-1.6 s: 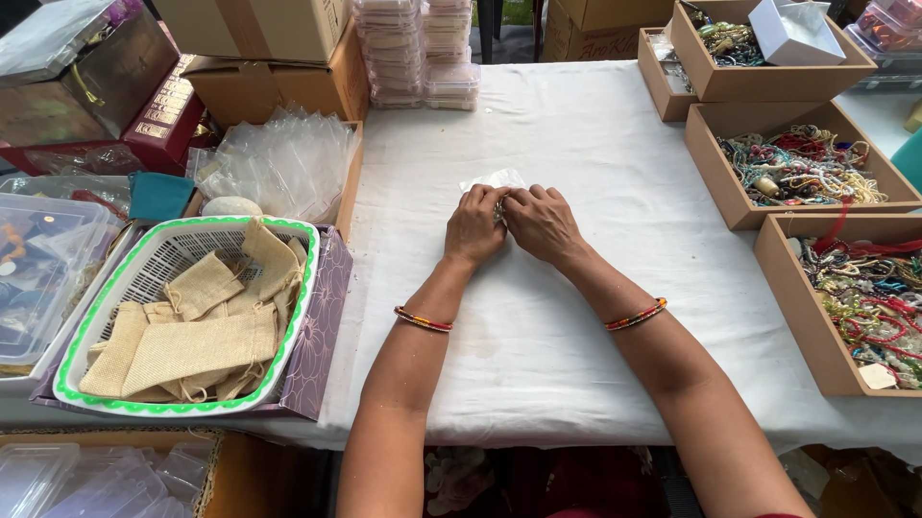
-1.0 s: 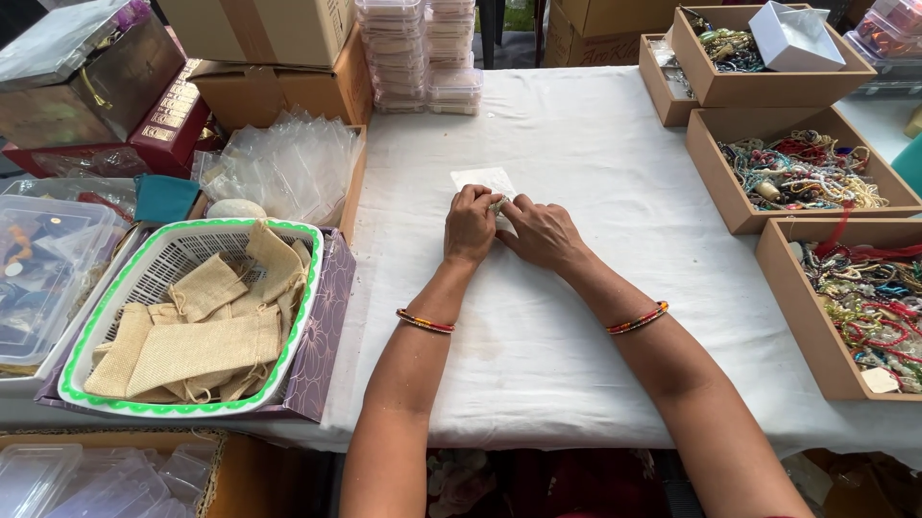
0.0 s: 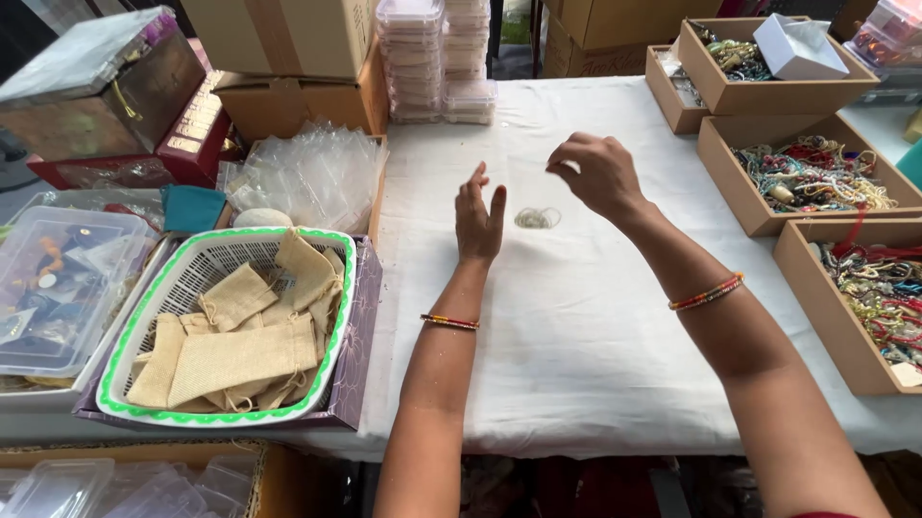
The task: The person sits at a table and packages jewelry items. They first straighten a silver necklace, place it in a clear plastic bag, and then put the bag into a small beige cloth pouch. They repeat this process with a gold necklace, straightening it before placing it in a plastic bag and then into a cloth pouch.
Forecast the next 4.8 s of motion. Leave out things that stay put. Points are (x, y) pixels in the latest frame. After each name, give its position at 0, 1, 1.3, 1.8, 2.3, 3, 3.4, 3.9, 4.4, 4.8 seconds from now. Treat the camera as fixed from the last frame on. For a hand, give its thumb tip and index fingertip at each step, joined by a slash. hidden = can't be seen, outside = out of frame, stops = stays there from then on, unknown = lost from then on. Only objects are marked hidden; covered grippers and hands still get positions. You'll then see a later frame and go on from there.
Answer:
silver necklace: (537, 217) (536, 242) (534, 236) (526, 242) (518, 232) (506, 234) hidden hidden hidden hidden
small clear plastic bag: (537, 199) (544, 216) (543, 224) (529, 237) (526, 221) (513, 223) (510, 224) (536, 204) (546, 199) (553, 197)
small beige cloth pouch: (305, 265) (305, 265) (305, 265) (305, 265) (305, 265) (305, 265) (302, 254) (520, 193) (513, 210) (502, 174)
left hand: (505, 190)/(482, 165) (535, 216)/(538, 206) (520, 221)/(533, 214) (495, 223)/(515, 224) (509, 233)/(511, 226) (311, 192)/(277, 192) (299, 226)/(278, 203) (520, 200)/(502, 183) (516, 221)/(506, 229) (504, 203)/(503, 197)
right hand: (544, 172)/(551, 173) (552, 211)/(550, 195) (564, 219)/(556, 204) (557, 240)/(534, 213) (530, 238)/(521, 221) (528, 228)/(515, 225) (530, 227)/(516, 224) (549, 212)/(545, 206) (545, 209)/(558, 183) (554, 204)/(575, 188)

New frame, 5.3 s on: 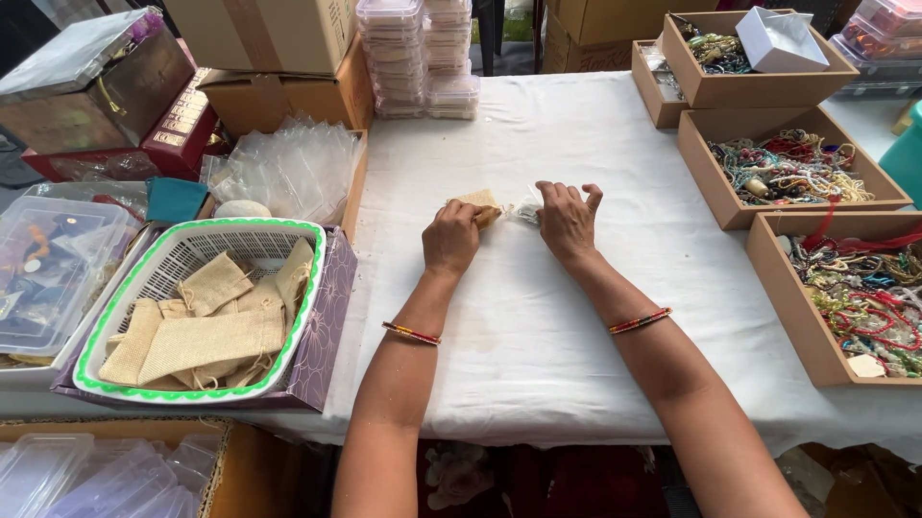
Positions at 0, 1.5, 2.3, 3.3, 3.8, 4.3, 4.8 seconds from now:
small beige cloth pouch: (478, 207) (477, 194) (479, 204) (485, 200) (496, 201) stops
left hand: (472, 217)/(476, 213) (494, 222)/(501, 206) (480, 214)/(481, 199) (502, 226)/(498, 204) (498, 195)/(494, 203) (517, 215)/(493, 199) (497, 222)/(500, 218)
right hand: (540, 206)/(539, 186) (498, 225)/(499, 221) (499, 220)/(498, 216) (503, 217)/(512, 216) (512, 211)/(517, 209) (522, 210)/(525, 202) (499, 240)/(499, 236)

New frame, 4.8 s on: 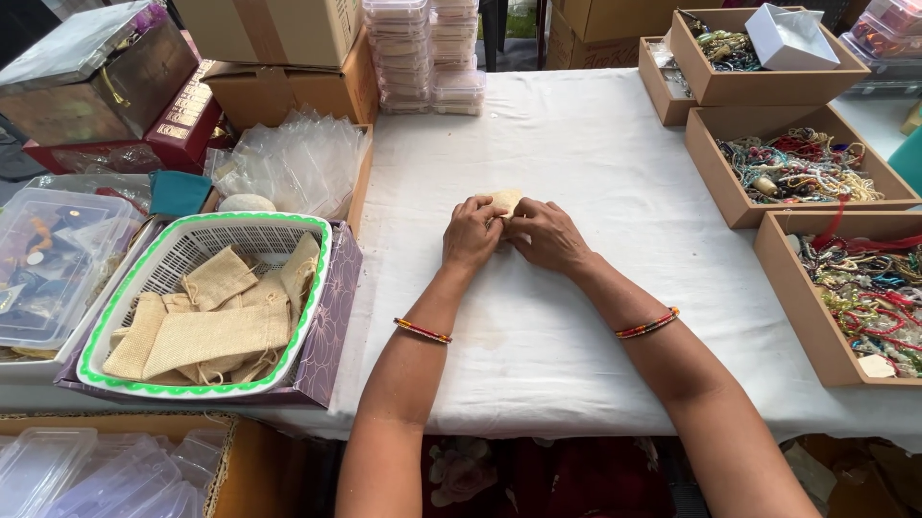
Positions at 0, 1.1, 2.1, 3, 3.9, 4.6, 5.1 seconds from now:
left hand: (501, 219)/(504, 214) (498, 227)/(506, 211) (498, 224)/(500, 217) (496, 226)/(502, 223) (521, 239)/(521, 218) (499, 228)/(506, 222) (500, 223)/(498, 213)
right hand: (504, 237)/(504, 233) (513, 226)/(515, 221) (511, 215)/(519, 214) (524, 240)/(507, 225) (536, 223)/(531, 215) (515, 223)/(510, 211) (516, 206)/(519, 196)

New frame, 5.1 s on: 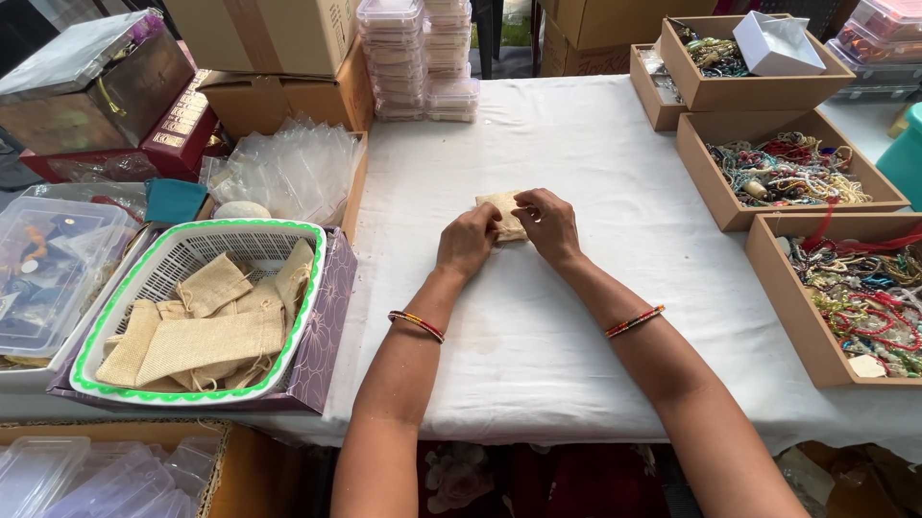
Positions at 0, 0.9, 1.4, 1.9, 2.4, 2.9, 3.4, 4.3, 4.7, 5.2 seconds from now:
right hand: (514, 211)/(516, 201) (513, 220)/(511, 219) (516, 230)/(513, 229) (517, 230)/(513, 227) (506, 234)/(514, 228) (510, 235)/(521, 228) (514, 231)/(516, 225) (512, 236)/(513, 223) (512, 232)/(517, 238) (511, 221)/(507, 216)

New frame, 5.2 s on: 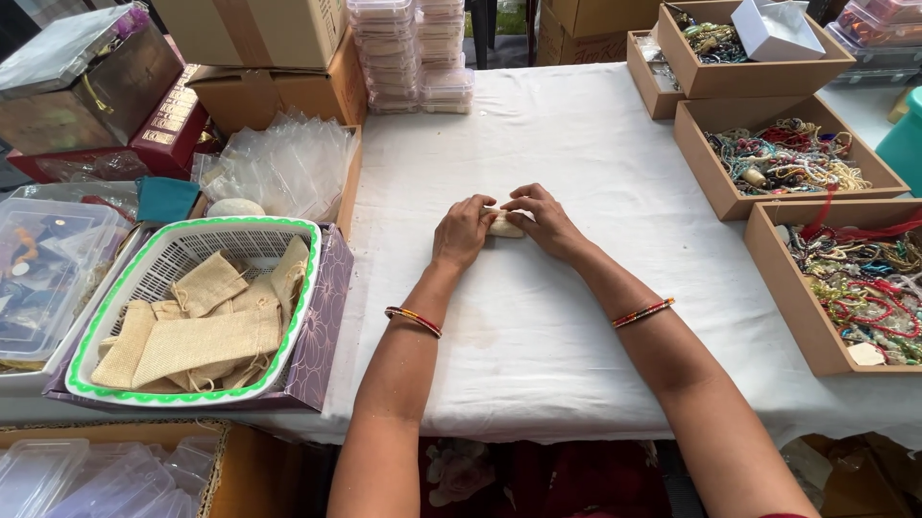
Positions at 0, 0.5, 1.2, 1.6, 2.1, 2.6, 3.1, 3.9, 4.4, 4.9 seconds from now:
left hand: (496, 215)/(492, 204) (507, 229)/(495, 220) (503, 229)/(486, 202) (505, 230)/(496, 221) (505, 238)/(500, 229) (505, 226)/(499, 223) (493, 212)/(481, 203) (505, 227)/(500, 215) (486, 205)/(500, 207) (466, 189)/(470, 192)
right hand: (507, 217)/(503, 211) (509, 221)/(514, 216) (516, 221)/(513, 211) (513, 224)/(515, 218) (505, 225)/(505, 221) (507, 222)/(505, 221) (506, 217)/(510, 207) (499, 228)/(511, 194) (504, 222)/(505, 199) (503, 230)/(501, 206)

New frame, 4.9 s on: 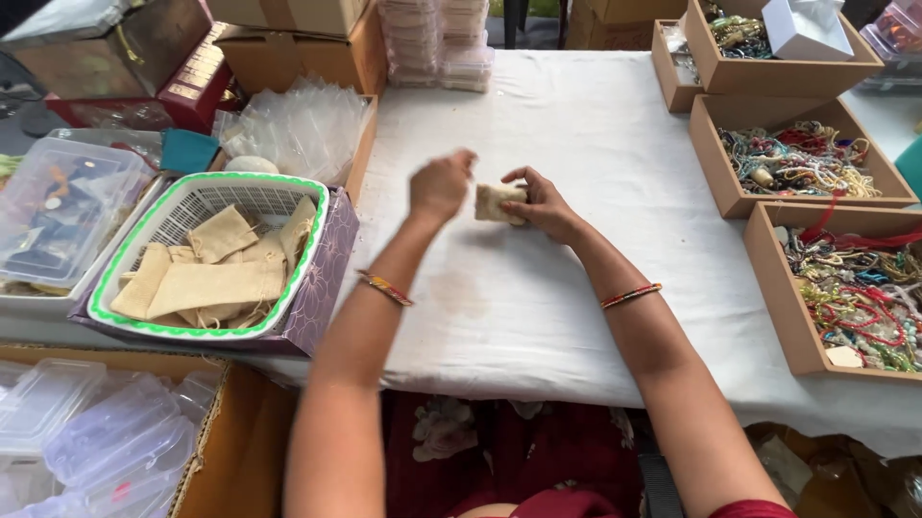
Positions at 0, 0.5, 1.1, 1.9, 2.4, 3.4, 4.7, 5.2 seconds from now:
small beige cloth pouch: (498, 203) (498, 205) (499, 202) (540, 170) (552, 162) (511, 169) (500, 208) (497, 214)
small clear hinged plastic box: hidden hidden hidden (507, 146) (511, 190) (471, 191) (502, 198) (500, 203)
left hand: (470, 161)/(474, 165) outside (61, 395)/outside (468, 148)/(490, 133) (508, 212)/(491, 191) (478, 188)/(446, 162) (501, 216)/(491, 207) (491, 204)/(474, 192)
right hand: (502, 203)/(503, 181) (499, 204)/(499, 188) (497, 199)/(497, 183) (539, 164)/(549, 153) (553, 158)/(565, 149) (505, 187)/(510, 171) (498, 200)/(509, 196) (492, 209)/(510, 196)

